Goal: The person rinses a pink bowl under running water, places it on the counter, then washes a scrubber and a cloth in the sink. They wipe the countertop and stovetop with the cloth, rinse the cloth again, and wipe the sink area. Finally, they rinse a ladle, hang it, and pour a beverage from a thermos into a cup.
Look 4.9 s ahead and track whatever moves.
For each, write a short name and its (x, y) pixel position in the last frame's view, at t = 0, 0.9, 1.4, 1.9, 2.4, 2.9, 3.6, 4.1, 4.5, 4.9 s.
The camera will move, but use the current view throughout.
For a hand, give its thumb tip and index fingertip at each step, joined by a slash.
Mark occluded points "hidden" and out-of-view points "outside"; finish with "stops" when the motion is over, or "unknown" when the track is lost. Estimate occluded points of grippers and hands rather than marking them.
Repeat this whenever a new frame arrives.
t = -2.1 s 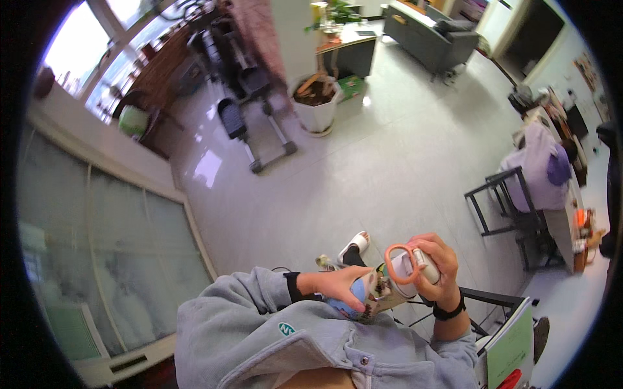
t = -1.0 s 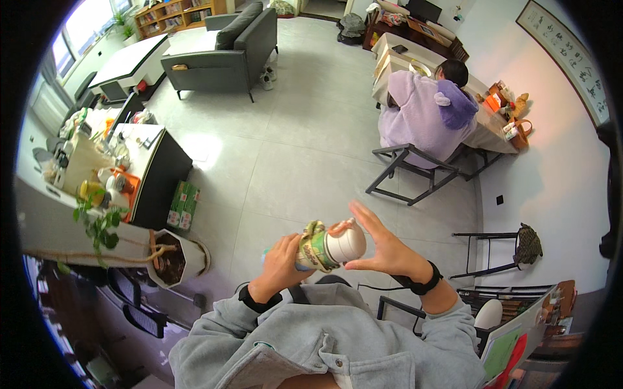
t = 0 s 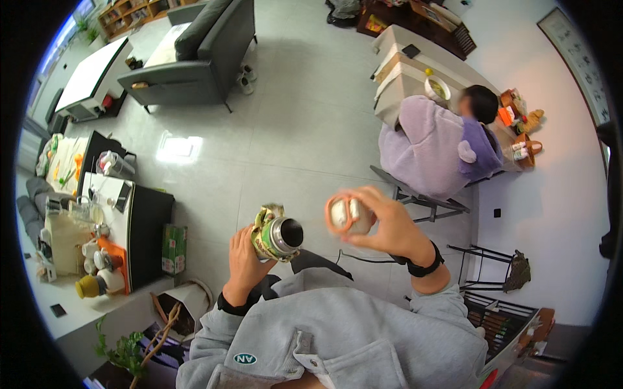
blue thermos bottle with patterned strap: (273, 237) (180, 283) (167, 322) (197, 344) (200, 359) (204, 356) (162, 286) (112, 151) (77, 118) (73, 109)
white and orange bottle lid with straw: (349, 215) (214, 254) (159, 270) (157, 267) (158, 270) (164, 269) (166, 168) (135, 117) (106, 94) (90, 93)
left hand: (274, 254)/(258, 226) (195, 287)/(165, 276) (177, 322)/(152, 310) (201, 341)/(192, 342) (192, 352)/(192, 355) (192, 349)/(195, 355) (173, 282)/(162, 286) (124, 147)/(108, 146) (89, 108)/(69, 129) (80, 99)/(67, 118)
right hand: (347, 240)/(344, 193) (225, 263)/(239, 220) (165, 264)/(179, 239) (159, 258)/(175, 237) (161, 261)/(176, 243) (167, 260)/(181, 240) (184, 148)/(180, 156) (153, 108)/(142, 119) (122, 86)/(115, 96) (102, 86)/(97, 95)

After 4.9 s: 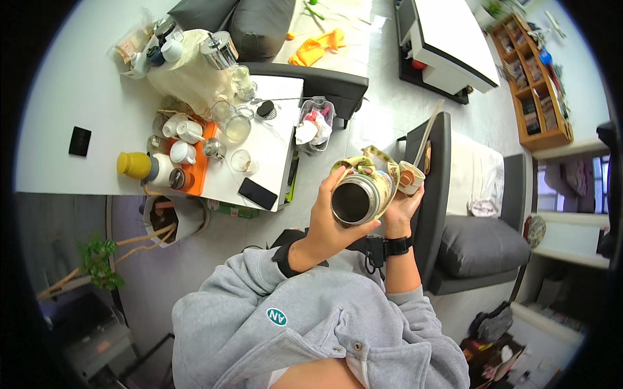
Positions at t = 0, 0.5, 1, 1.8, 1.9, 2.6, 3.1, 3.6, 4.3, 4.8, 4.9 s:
blue thermos bottle with patterned strap: (360, 196) (311, 185) (296, 194) (303, 124) (300, 118) (271, 73) (249, 73) (240, 77) (243, 84) stops
white and orange bottle lid with straw: (409, 178) (372, 127) (272, 161) (264, 161) stops
clear glass cup with pale drink: (244, 88) (244, 88) (244, 88) (240, 84) (240, 86) (266, 56) (304, 44) (303, 48) (299, 55) stops
left hand: (378, 225)/(343, 168) (328, 196)/(299, 171) (316, 205)/(293, 188) (323, 127)/(297, 120) (320, 119)/(293, 114) (290, 83)/(267, 66) (258, 77)/(241, 67) (247, 79)/(242, 79) (228, 81)/(218, 80) (212, 38)/(197, 51) (209, 39)/(197, 49)
right hand: (423, 182)/(408, 166) (375, 138)/(376, 117) (279, 169)/(269, 154) (242, 88)/(243, 75) (242, 90)/(243, 80) (269, 64)/(261, 43) (306, 50)/(302, 29) (307, 54)/(299, 32) (304, 61)/(291, 41) stops

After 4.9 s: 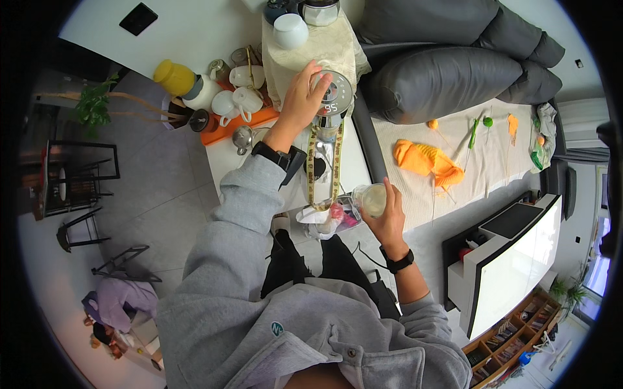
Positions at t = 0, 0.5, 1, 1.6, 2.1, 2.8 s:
clear glass cup with pale drink: (371, 199) (371, 201) (371, 205) (361, 223) (326, 270) (281, 327)
left hand: (330, 79)/(315, 65) (329, 77)/(331, 65) (332, 92)/(330, 86) (353, 238)/(355, 201) (333, 279)/(328, 240) (276, 338)/(253, 299)
right hand: (366, 209)/(389, 178) (366, 211)/(388, 179) (366, 216)/(388, 183) (357, 245)/(371, 204) (310, 314)/(313, 270) (361, 101)/(363, 91)

